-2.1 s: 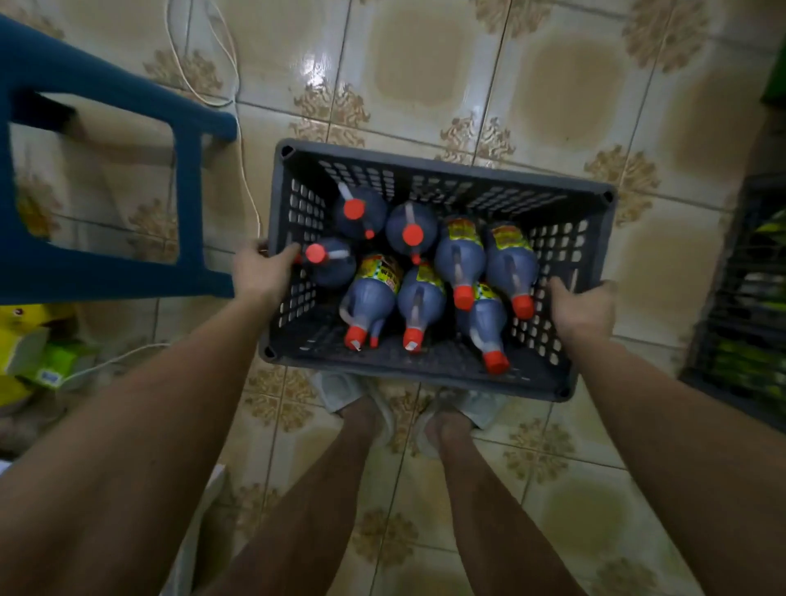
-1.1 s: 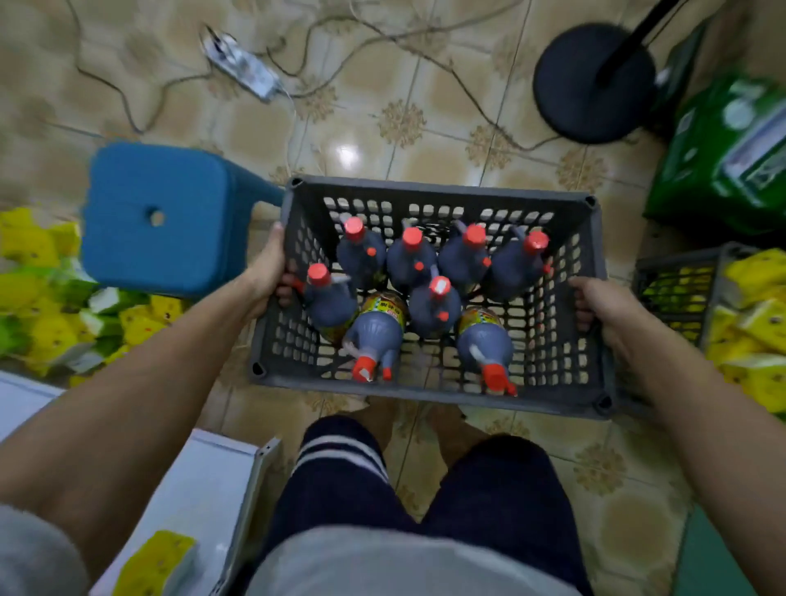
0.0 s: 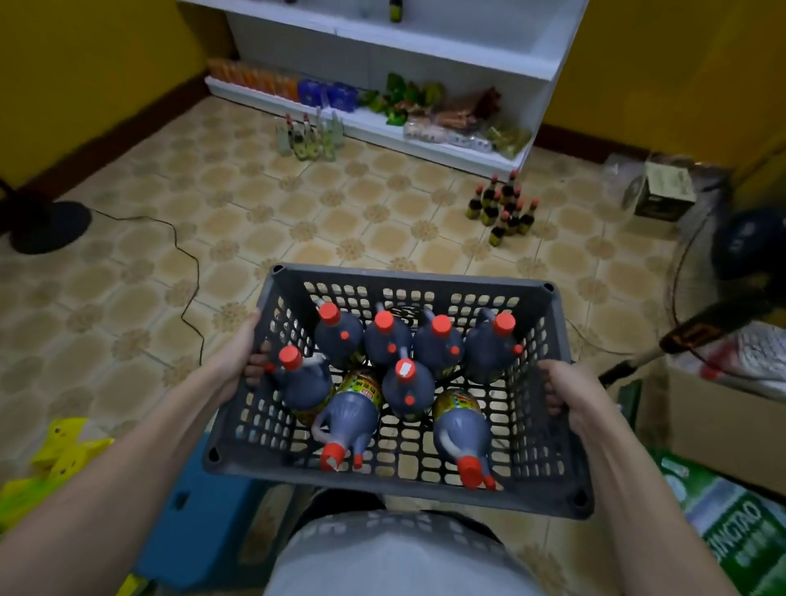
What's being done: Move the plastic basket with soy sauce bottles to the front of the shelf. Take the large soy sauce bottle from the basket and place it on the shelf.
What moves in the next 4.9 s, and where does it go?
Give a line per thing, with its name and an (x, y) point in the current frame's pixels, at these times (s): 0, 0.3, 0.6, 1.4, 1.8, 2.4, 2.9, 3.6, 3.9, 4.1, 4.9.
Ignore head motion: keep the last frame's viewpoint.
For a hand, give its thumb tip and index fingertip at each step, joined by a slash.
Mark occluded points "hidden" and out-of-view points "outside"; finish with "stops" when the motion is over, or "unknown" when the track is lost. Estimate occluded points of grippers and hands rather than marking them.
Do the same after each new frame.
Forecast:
dark gray plastic basket: (405, 387) (398, 326) (381, 260) (378, 146) (371, 118) (377, 108) (381, 160) (386, 168) (386, 162) stops
large red-capped soy sauce bottle: (350, 418) (348, 333) (336, 251) (344, 126) (338, 89) (356, 73) (361, 135) (368, 147) stops
large red-capped soy sauce bottle: (463, 433) (439, 332) (413, 245) (400, 109) (383, 78) (392, 68) (388, 135) (390, 149) (389, 142) (388, 131) (391, 146)
large red-capped soy sauce bottle: (303, 382) (310, 322) (303, 254) (314, 145) (316, 108) (338, 90) (348, 145) (357, 153) stops
large red-capped soy sauce bottle: (408, 387) (398, 317) (381, 245) (376, 129) (368, 100) (379, 88) (380, 147) (385, 158) stops
large red-capped soy sauce bottle: (338, 334) (336, 275) (327, 208) (332, 106) (334, 75) (357, 64) (364, 126) (371, 137) stops
large red-capped soy sauce bottle: (387, 339) (380, 280) (365, 215) (361, 111) (359, 84) (375, 75) (378, 136) (385, 146) stops
left hand: (263, 307)/(262, 350) (274, 239)/(275, 272) (271, 170)/(272, 200) (291, 63)/(295, 85) (301, 32)/(301, 48) (333, 29)/(331, 39) (345, 101)/(347, 108) (356, 114)/(354, 121) (349, 112)/(349, 118) (349, 112)/(349, 114) (359, 144)/(364, 145)
right hand: (540, 367)/(544, 374) (499, 278)/(502, 279) (469, 204)/(471, 201) (439, 82)/(439, 78) (422, 62)/(421, 58) (423, 62)/(422, 61) (413, 129)/(412, 130) (415, 146)/(416, 149) (414, 138)/(420, 140) (407, 127)/(411, 126) (386, 152)/(391, 157)

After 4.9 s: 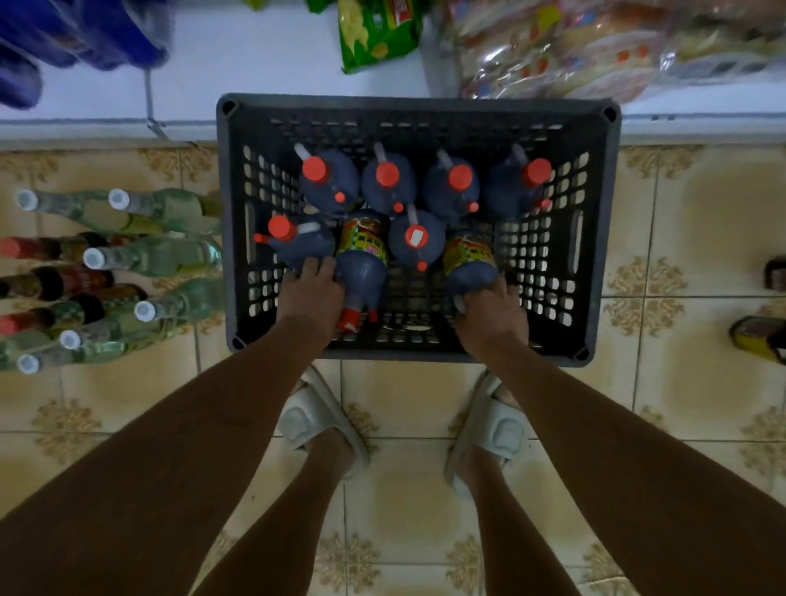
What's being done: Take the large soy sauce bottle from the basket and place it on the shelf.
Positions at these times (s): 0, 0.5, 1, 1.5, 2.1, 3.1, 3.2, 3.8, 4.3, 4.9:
large red-capped soy sauce bottle: (360, 268) (363, 275) (365, 289) (366, 282) (313, 336) hidden hidden hidden hidden hidden
large red-capped soy sauce bottle: (470, 270) (493, 277) (493, 295) (491, 288) (639, 283) hidden hidden hidden hidden hidden
left hand: (331, 296)/(338, 267) (351, 283)/(350, 278) (366, 307)/(352, 317) (368, 298)/(364, 306) (295, 316)/(313, 372) unknown
right hand: (465, 312)/(476, 297) (507, 321)/(506, 320) (514, 322)/(522, 315) (472, 299)/(469, 296) (637, 281)/(618, 297) unknown

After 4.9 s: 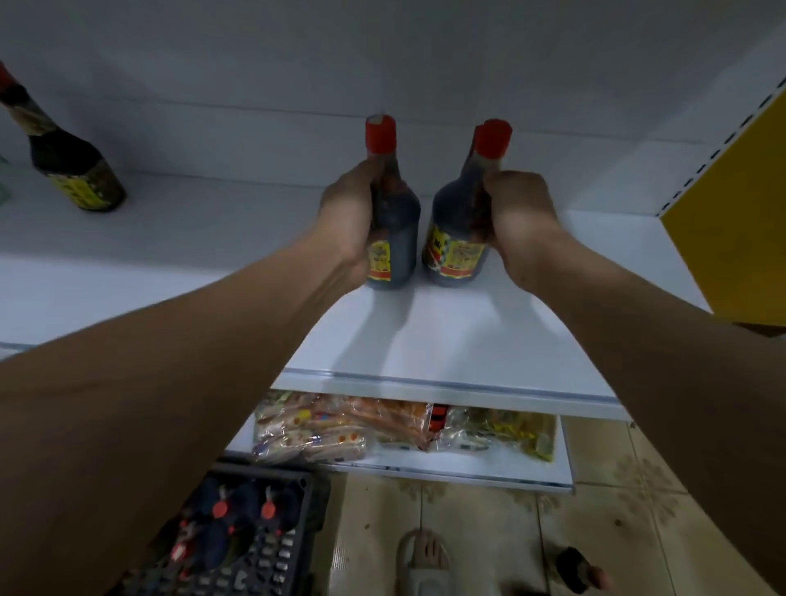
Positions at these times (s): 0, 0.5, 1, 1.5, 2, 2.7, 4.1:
large red-capped soy sauce bottle: (389, 221) (391, 183) (390, 167) (384, 173) stops
large red-capped soy sauce bottle: (461, 219) (465, 188) (465, 177) stops
left hand: (391, 167)/(399, 181) (389, 118)/(401, 137) (390, 100)/(400, 127) (368, 127)/(340, 151) (152, 431)/(162, 338) unknown
right hand: (488, 178)/(471, 195) (479, 127)/(471, 152) (478, 117)/(465, 142) (482, 144)/(489, 165) (265, 418)/(394, 311) unknown

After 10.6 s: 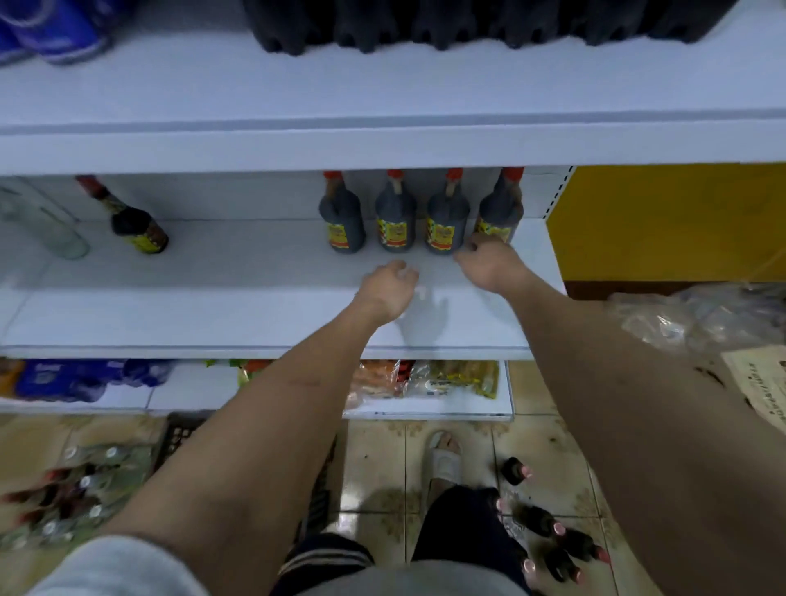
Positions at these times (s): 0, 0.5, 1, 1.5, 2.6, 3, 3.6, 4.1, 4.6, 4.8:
large red-capped soy sauce bottle: hidden hidden hidden hidden (187, 444) (187, 444) (187, 444) (187, 450) (188, 461) (168, 471)
large red-capped soy sauce bottle: hidden hidden hidden hidden (234, 445) (234, 445) (234, 445) (233, 449) (233, 458) (227, 464)
left hand: (413, 268)/(402, 266) (252, 410)/(249, 390) (98, 584)/(110, 542) outside (107, 499)/(118, 474) (164, 466)/(174, 443) (193, 450)/(205, 431) (192, 450)/(196, 435) (200, 458)/(202, 464) (187, 467)/(187, 477)
right hand: (461, 242)/(467, 243) (298, 383)/(334, 356) (145, 576)/(207, 510) outside (150, 502)/(168, 482) (224, 452)/(219, 434) (245, 441)/(238, 431) (249, 444)/(240, 430) (228, 456)/(238, 461) (224, 459)/(231, 468)

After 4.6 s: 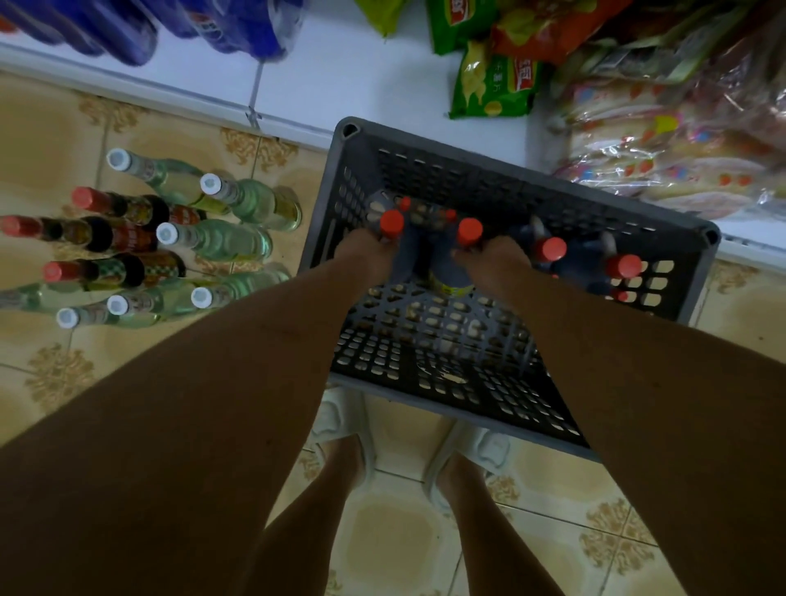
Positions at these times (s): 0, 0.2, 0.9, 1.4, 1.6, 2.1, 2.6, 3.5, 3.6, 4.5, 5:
large red-capped soy sauce bottle: (403, 248) (390, 268) hidden hidden hidden hidden hidden hidden hidden hidden hidden
large red-capped soy sauce bottle: (454, 258) (470, 274) hidden hidden hidden hidden hidden hidden hidden hidden hidden
left hand: (392, 242)/(388, 254) (386, 258)/(385, 278) unknown
right hand: (448, 252)/(461, 266) (467, 263)/(475, 282) unknown

